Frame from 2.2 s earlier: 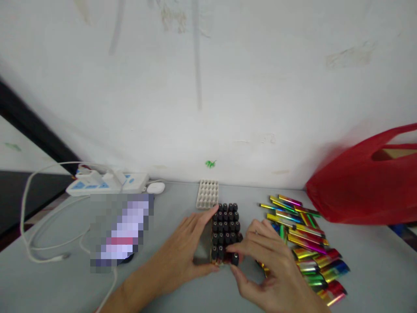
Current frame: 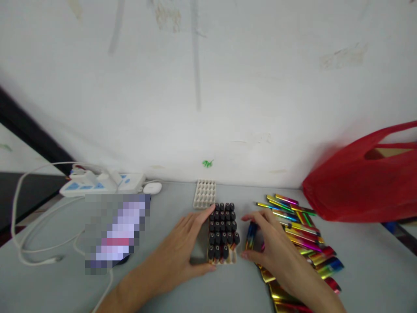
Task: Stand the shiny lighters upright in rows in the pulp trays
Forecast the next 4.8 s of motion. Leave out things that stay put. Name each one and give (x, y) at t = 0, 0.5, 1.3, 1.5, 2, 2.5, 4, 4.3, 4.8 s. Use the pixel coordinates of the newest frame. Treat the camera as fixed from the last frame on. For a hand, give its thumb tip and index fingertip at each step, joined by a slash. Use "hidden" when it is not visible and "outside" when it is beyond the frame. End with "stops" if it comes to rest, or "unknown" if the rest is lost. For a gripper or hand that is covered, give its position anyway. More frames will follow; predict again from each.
shiny blue-gold lighter: (251, 237) (240, 228) (254, 223) (257, 225) (260, 231) stops
right hand: (249, 248)/(243, 223) (240, 234)/(237, 220) (250, 212)/(242, 220) (256, 208)/(248, 230) (255, 210)/(257, 245) (251, 215)/(254, 249) (249, 217)/(256, 250) (251, 216)/(253, 247) (253, 213)/(253, 244)

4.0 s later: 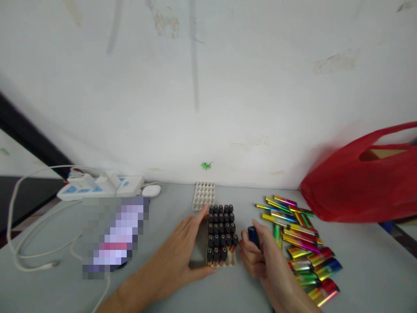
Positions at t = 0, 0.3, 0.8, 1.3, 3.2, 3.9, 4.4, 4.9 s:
shiny blue-gold lighter: (253, 237) (253, 235) (254, 234) (254, 238) hidden (250, 239) (234, 256) (232, 256)

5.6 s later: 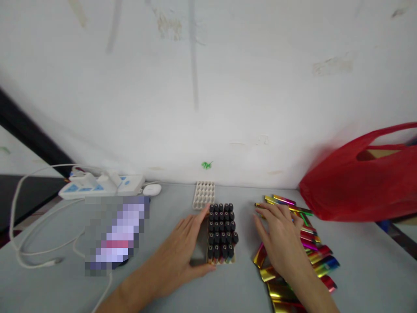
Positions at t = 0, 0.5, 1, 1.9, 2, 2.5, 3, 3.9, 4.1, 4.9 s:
shiny blue-gold lighter: (263, 205) (263, 205) (253, 206) (247, 221) (247, 222) (254, 208) (263, 225) (257, 223) (254, 227) (256, 228)
right hand: (258, 215)/(253, 213) (258, 216)/(253, 212) (255, 222)/(243, 207) (255, 217)/(246, 211) (255, 216)/(247, 211) (251, 209)/(249, 208) (254, 208)/(249, 219) (254, 207)/(247, 225) (249, 210)/(246, 227) (253, 210)/(255, 240)

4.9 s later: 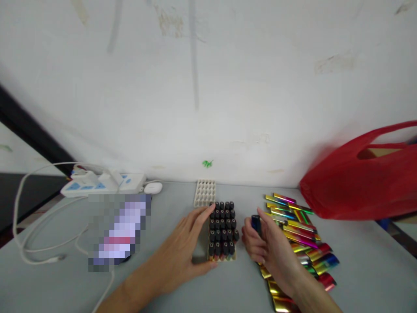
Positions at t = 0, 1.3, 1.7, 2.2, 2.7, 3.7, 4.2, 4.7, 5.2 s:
shiny blue-gold lighter: (257, 226) (254, 229) (253, 230) (253, 228) (256, 236) (242, 250) (240, 249) (237, 249) (229, 199)
right hand: (253, 208)/(256, 237) (251, 212)/(257, 242) (247, 217)/(256, 243) (250, 209)/(245, 232) (249, 213)/(251, 227) (242, 258)/(241, 247) (238, 255)/(237, 246) (238, 248)/(235, 232) (240, 243)/(236, 215)

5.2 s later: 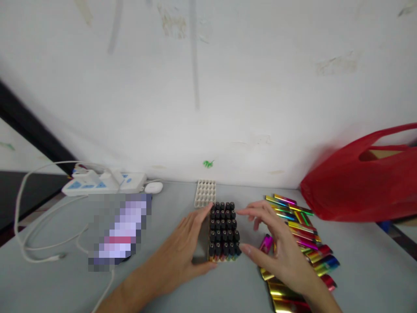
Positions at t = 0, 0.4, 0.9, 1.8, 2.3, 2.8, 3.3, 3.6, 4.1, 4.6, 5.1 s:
pulp tray filled with lighters: (224, 233) (224, 233) (223, 234) (225, 205) (221, 189) stops
empty white pulp tray: (205, 194) (205, 194) (205, 195) (197, 233) (207, 244) (217, 241) (218, 241) (221, 242) (221, 250) (219, 250) (221, 253)
shiny magenta-gold lighter: (265, 248) (265, 248) (265, 248) (265, 248) (265, 248) (265, 248) (265, 248) (265, 248) (261, 252) (260, 244) (259, 223)
left hand: (214, 262)/(213, 206) (196, 233)/(199, 199) (201, 232)/(204, 202) (208, 235)/(207, 246) (215, 286)/(220, 279) (218, 303)/(235, 265) (210, 244)/(224, 232) (214, 255)/(228, 234) (216, 263)/(230, 242) (218, 269)/(234, 241) (202, 252)/(224, 240)
right hand: (240, 243)/(237, 215) (215, 273)/(211, 229) (214, 258)/(205, 230) (216, 222)/(212, 199) (210, 206)/(209, 184) (209, 206)/(208, 181) (243, 201)/(241, 191) (249, 214)/(245, 216) (255, 240)/(256, 239) (258, 250)/(257, 243) (250, 227)/(251, 225)

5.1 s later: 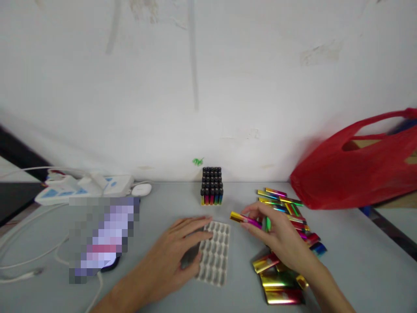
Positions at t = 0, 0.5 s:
right hand: (242, 223)/(243, 220) (246, 207)/(244, 222)

